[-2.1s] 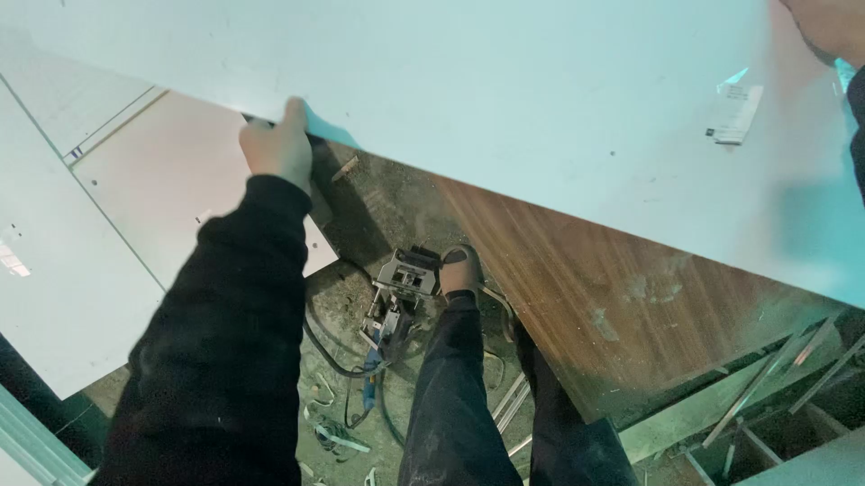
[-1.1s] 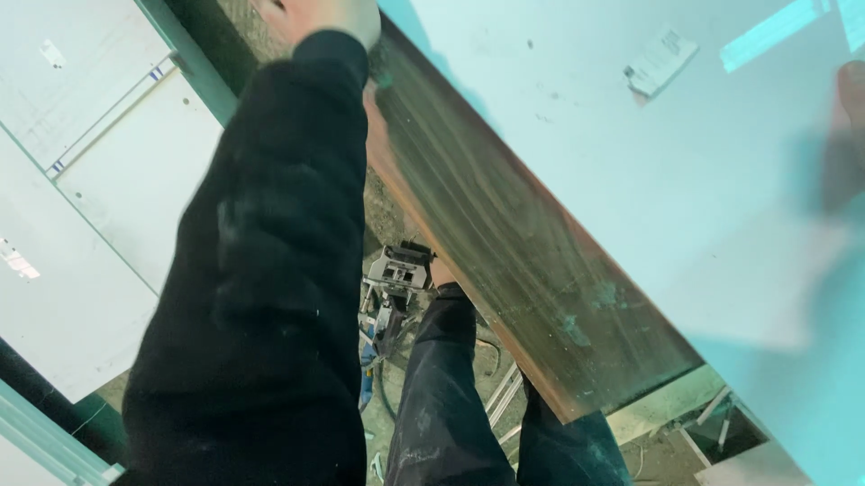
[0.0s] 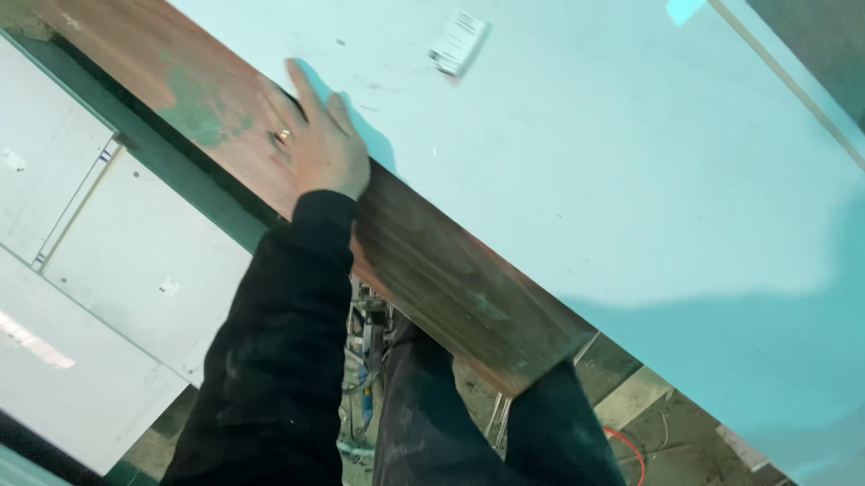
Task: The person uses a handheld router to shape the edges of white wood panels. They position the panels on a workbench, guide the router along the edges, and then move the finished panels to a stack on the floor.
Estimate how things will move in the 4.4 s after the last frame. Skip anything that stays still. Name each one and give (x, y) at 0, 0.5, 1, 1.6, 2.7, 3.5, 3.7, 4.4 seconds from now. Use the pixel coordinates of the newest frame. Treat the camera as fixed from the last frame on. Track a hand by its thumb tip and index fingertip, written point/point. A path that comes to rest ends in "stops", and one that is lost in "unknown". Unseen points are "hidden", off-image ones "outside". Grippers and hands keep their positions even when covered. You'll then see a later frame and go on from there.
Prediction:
long white grooved panel: (568, 162) (656, 195) (513, 204) (443, 229) (512, 285) (542, 292) stops
small white sticker: hidden hidden hidden (502, 424) (502, 424) (579, 378) (599, 377) (462, 256)
left hand: (330, 94)/(286, 62) (552, 201)/(518, 153) (480, 191)/(445, 151) (430, 220)/(396, 183) (376, 381)/(358, 361) (525, 438)/(518, 411) (534, 446)/(527, 415) (507, 441)/(508, 423)

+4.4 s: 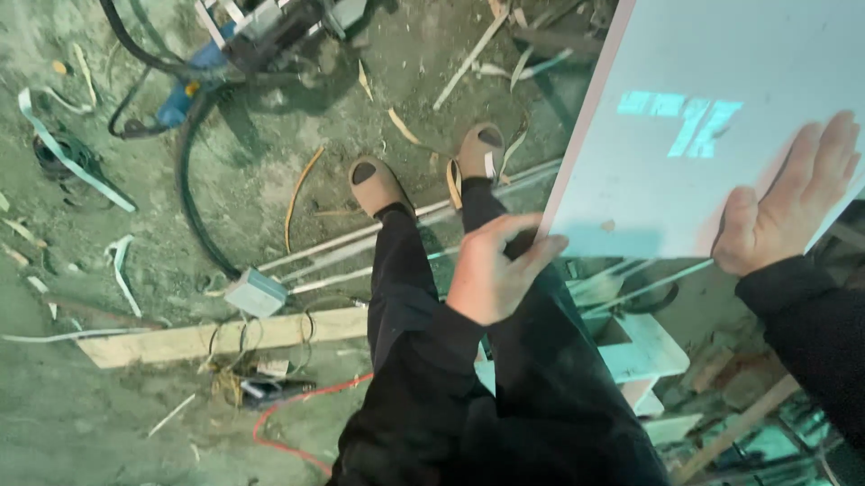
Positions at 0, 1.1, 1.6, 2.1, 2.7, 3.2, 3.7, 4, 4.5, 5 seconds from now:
long white grooved panel: (723, 121) (755, 79) (720, 121) (749, 89) (781, 28) (763, 39) (785, 31) (780, 43) outside outside
handheld router with metal guide: (264, 27) (264, 27) (287, 4) (320, 68) (380, 247) (610, 340) (688, 316) (663, 314) (658, 319) (644, 321)
left hand: (557, 244)/(555, 228) (564, 175)/(565, 178) (292, 59)/(268, 13) (310, 115)/(287, 102) (396, 351)/(383, 331) (622, 455)/(573, 419) (673, 397)/(626, 377) (651, 396)/(606, 366) (665, 392)/(633, 373) (689, 412)/(638, 381)
right hand: (738, 195)/(807, 134) (741, 202)/(814, 138) (740, 242)/(740, 253) (743, 200)/(819, 127) (738, 193)/(822, 124) (757, 187)/(810, 128) (760, 182)/(794, 126) (752, 186)/(790, 129) (612, 118)/(567, 88) (580, 113)/(574, 85)

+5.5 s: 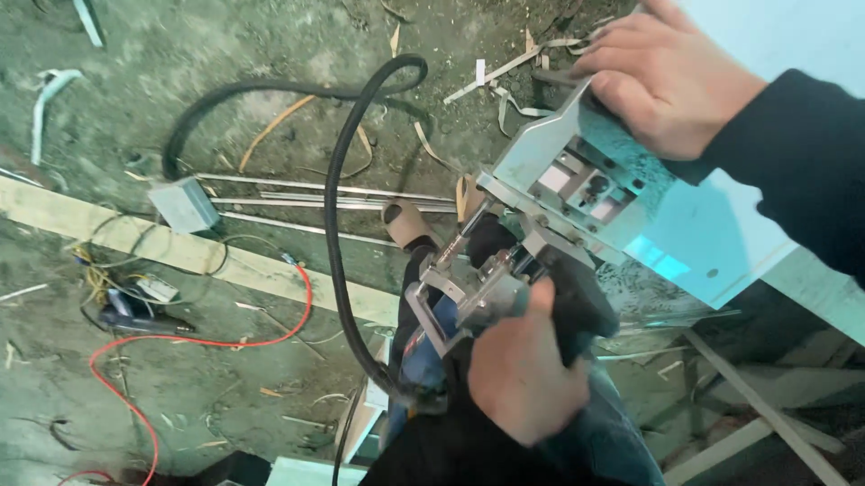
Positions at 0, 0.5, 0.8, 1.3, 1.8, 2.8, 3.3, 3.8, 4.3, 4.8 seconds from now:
handheld router with metal guide: (527, 243) (539, 248) (536, 238) (551, 242) (585, 264) (606, 292) (613, 283) (663, 277) (691, 277) (685, 268)
left hand: (582, 363)/(548, 297) (605, 350)/(558, 293) (587, 349)/(551, 287) (594, 349)/(553, 289) (650, 369)/(610, 321) (687, 386)/(643, 333) (683, 382)/(643, 342) (677, 363)/(660, 332) (641, 366)/(628, 365) (655, 367)/(641, 366)
right hand: (600, 76)/(575, 74) (600, 71)/(599, 84) (602, 149)/(616, 29) (597, 206)/(625, 75) (627, 109)/(613, 85) (666, 148)/(649, 121) (667, 138)/(653, 122) (693, 128)/(671, 119) (796, 194)/(762, 171) (742, 120)/(715, 133)

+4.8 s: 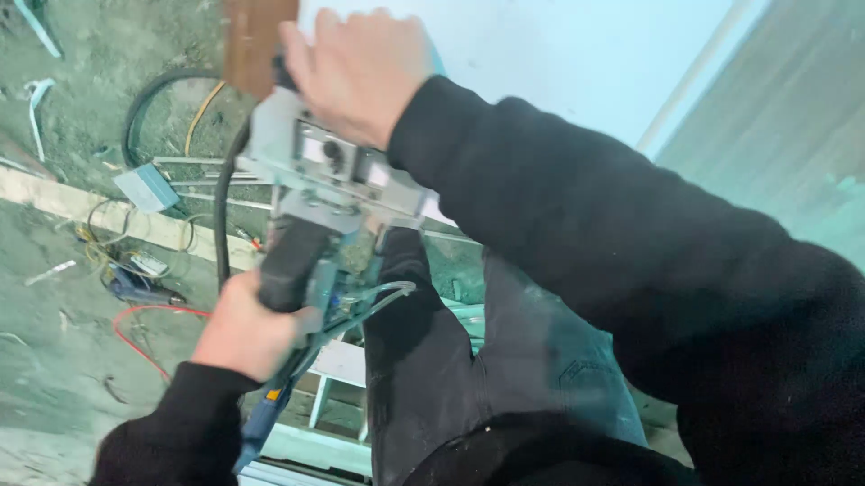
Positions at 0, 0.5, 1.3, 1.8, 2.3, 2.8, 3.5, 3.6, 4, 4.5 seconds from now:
long white grooved panel: (541, 61) (541, 61) (541, 61) (541, 61) (541, 61) (489, 118) (444, 132) (425, 128) (450, 105) (457, 78)
handheld router with metal guide: (318, 209) (212, 229) (148, 245) (142, 265) (165, 373) (415, 416) (416, 379) (405, 372) (407, 365) (408, 349)
left hand: (315, 316)/(302, 315) (309, 301)/(314, 271) (288, 304)/(293, 275) (254, 331)/(292, 276) (295, 413)/(309, 351) (466, 477)/(471, 383) (486, 407)/(467, 319) (481, 403)/(458, 316) (489, 410)/(484, 336) (491, 398)/(472, 319)
right hand: (286, 37)/(340, 59) (318, 42)/(365, 75) (329, 28)/(380, 64) (319, 19)/(368, 31) unknown

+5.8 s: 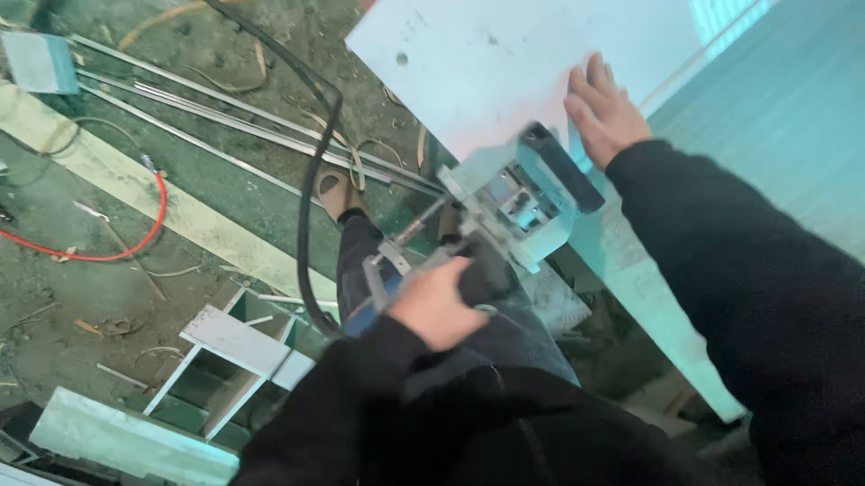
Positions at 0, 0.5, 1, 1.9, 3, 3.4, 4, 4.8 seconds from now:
long white grooved panel: (541, 68) (527, 111) (541, 97) (561, 45) (460, 22) (450, 31) outside outside
handheld router with metal guide: (480, 236) (295, 176) (290, 152) (208, 234) (208, 234) (208, 234) hidden hidden
left hand: (477, 316)/(477, 284) (299, 233)/(292, 215) (284, 187)/(278, 179) (405, 54)/(391, 78) (69, 90)/(105, 112) (81, 104)/(102, 124) outside/(173, 13) outside
right hand: (566, 106)/(574, 70) (529, 130)/(575, 84) (535, 137)/(574, 95) (449, 130)/(493, 86) (394, 172)/(390, 182) (379, 187)/(378, 197) (355, 202)/(362, 227) outside

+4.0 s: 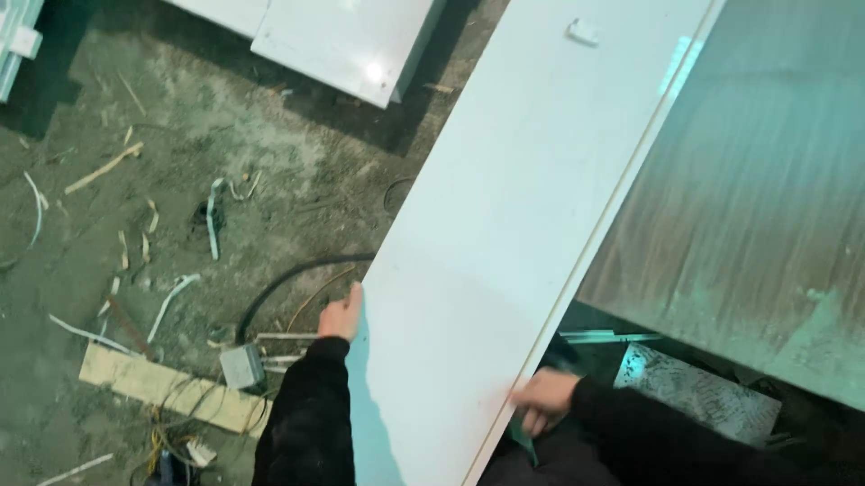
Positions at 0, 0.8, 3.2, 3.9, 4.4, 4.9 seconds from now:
long white grooved panel: (514, 216) (542, 24) outside (202, 41) (174, 20) (185, 3)
left hand: (360, 288)/(355, 314) (219, 250)/(196, 327) unknown
right hand: (512, 395)/(524, 415) (659, 46)/(622, 78) outside outside outside outside

